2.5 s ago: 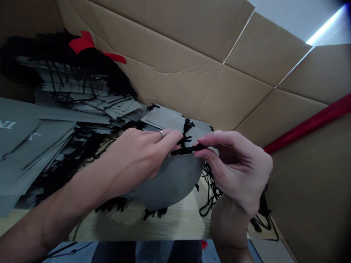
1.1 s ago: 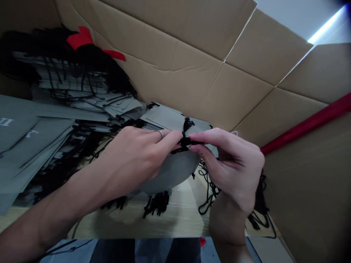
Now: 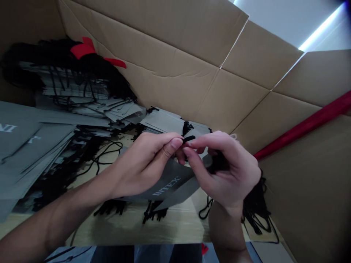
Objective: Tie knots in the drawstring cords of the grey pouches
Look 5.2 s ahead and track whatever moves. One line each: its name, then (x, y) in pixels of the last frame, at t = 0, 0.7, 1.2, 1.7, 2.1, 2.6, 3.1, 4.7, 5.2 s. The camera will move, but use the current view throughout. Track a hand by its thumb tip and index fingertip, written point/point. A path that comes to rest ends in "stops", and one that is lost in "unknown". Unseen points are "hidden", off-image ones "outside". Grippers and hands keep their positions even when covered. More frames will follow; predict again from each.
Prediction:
grey INTEX drawstring pouch: (162, 184) (159, 184) (156, 188) (156, 191) (156, 195) (156, 191) (167, 186) hidden hidden
grey INTEX drawstring pouch: (184, 192) (185, 194) (183, 201) (181, 197) (194, 210) (187, 202) (185, 190) hidden hidden
left hand: (182, 141)/(182, 162) (183, 145)/(186, 145) (174, 147)/(183, 155) (180, 154)/(190, 159) (177, 152)/(184, 157) (178, 156)/(180, 163) (184, 163)/(176, 174) (160, 113)/(160, 118) (173, 125)/(168, 134)
right hand: (187, 148)/(191, 150) (193, 146)/(191, 150) (191, 155)/(188, 154) (191, 154)/(188, 154) (186, 158)/(189, 157) (190, 152)/(186, 156) (189, 152)/(182, 160) unknown

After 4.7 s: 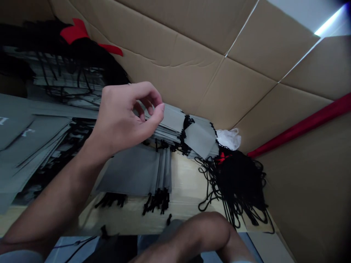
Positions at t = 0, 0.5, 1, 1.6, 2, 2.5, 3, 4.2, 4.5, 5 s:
grey INTEX drawstring pouch: hidden hidden (177, 164) (177, 170) (177, 173) (184, 161) (172, 174) (174, 161) (174, 160) (165, 173)
grey INTEX drawstring pouch: hidden hidden (225, 208) (198, 182) (203, 183) (205, 183) (206, 185) (198, 182) (200, 187) (198, 194)
left hand: (160, 105)/(160, 110) (174, 119)/(169, 128) unknown

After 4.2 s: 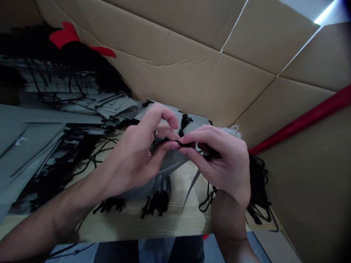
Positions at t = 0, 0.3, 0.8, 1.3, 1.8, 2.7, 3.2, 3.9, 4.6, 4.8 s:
grey INTEX drawstring pouch: (167, 164) (168, 164) (159, 178) (159, 178) (154, 177) (157, 184) (156, 182) (159, 175) (155, 183) (154, 191)
grey INTEX drawstring pouch: (192, 186) (194, 192) (192, 199) (195, 195) (199, 196) (206, 210) (204, 205) (198, 198) (199, 198) (196, 198)
left hand: (177, 142)/(180, 130) (169, 139)/(178, 150) (175, 139)/(177, 149) (174, 140)/(176, 149) (171, 142)/(178, 151) (180, 155)/(189, 156) (179, 146)/(182, 149) (171, 144)/(175, 155) (175, 152)/(179, 162) (176, 148)/(173, 162)
right hand: (179, 146)/(180, 144) (182, 148)/(184, 147) (178, 150)/(181, 142) (184, 144)/(186, 144) (185, 149)/(188, 149) (175, 164)/(189, 155) (177, 168)/(191, 145) (171, 160)/(177, 145) (178, 152)/(186, 153) (172, 157)/(186, 152)

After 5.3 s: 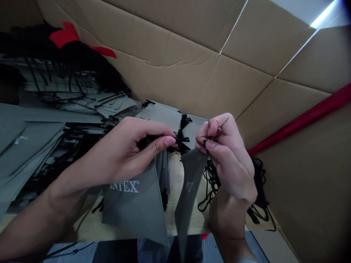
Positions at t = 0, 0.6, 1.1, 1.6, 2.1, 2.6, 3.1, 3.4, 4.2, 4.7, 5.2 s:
grey INTEX drawstring pouch: (134, 197) (133, 195) (132, 196) (139, 186) (153, 181) (166, 111) (202, 142) (196, 144) (197, 150) (160, 169) (142, 153)
grey INTEX drawstring pouch: (188, 194) (179, 189) (175, 190) (185, 193) (206, 188) (203, 188) (221, 181) (222, 183) (219, 186) (203, 203) (192, 186)
left hand: (180, 140)/(173, 152) (176, 140)/(167, 153) (174, 137)/(157, 155) (175, 141)/(160, 155) (166, 146)/(174, 137) (142, 92)/(145, 92) (135, 199)/(142, 179) (132, 191)/(139, 176) (151, 191)/(152, 172) (139, 184)/(147, 172) (111, 161)/(121, 149)
right hand: (205, 142)/(208, 139) (181, 148)/(204, 148) (184, 143)/(198, 140) (172, 145)/(173, 141) (192, 130)/(197, 131) (188, 133)/(195, 130) (226, 125)/(225, 124) (224, 127)/(223, 127) (221, 128)/(218, 130) (179, 144)/(191, 153) (176, 144)/(171, 143)

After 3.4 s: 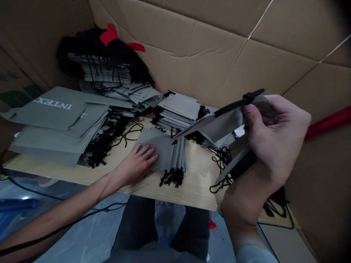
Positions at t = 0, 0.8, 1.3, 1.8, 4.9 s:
grey INTEX drawstring pouch: (214, 124) (214, 129) (179, 146) (165, 131) (183, 128)
grey INTEX drawstring pouch: (235, 159) (232, 160) (215, 177) (206, 161) (212, 185)
left hand: (152, 167)/(158, 156) (167, 168)/(169, 154) (162, 153)/(166, 150) (141, 134)/(147, 128) unknown
right hand: (243, 108)/(242, 108) (240, 108)/(237, 110) (197, 126)/(207, 135) (195, 125)/(190, 124) (190, 146)/(178, 142)

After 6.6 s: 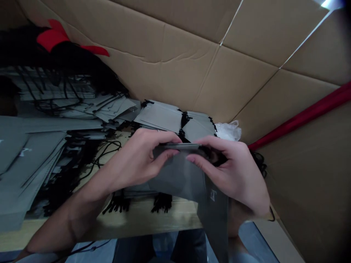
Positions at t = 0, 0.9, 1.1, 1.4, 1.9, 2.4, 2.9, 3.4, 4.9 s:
grey INTEX drawstring pouch: (178, 175) (188, 196) (196, 209) (171, 212) (143, 203) (157, 169) (143, 191) (138, 190) (137, 194)
grey INTEX drawstring pouch: (215, 212) (219, 203) (213, 198) (203, 191) (197, 181) (197, 183) (200, 184) (201, 181) (206, 201)
left hand: (176, 150)/(182, 152) (188, 150)/(192, 145) (188, 144)/(190, 134) (186, 140)/(185, 135) (196, 147)/(191, 136) (194, 147)/(188, 145) (184, 141)/(180, 140) (175, 141)/(186, 147) (176, 149)/(186, 157)
right hand: (188, 152)/(190, 155) (187, 144)/(193, 146) (188, 142)/(201, 147) (189, 143)/(191, 144) (184, 141)/(190, 145) (181, 143)/(191, 138) (188, 142)/(184, 144) (189, 143)/(185, 143) (188, 158)/(189, 154)

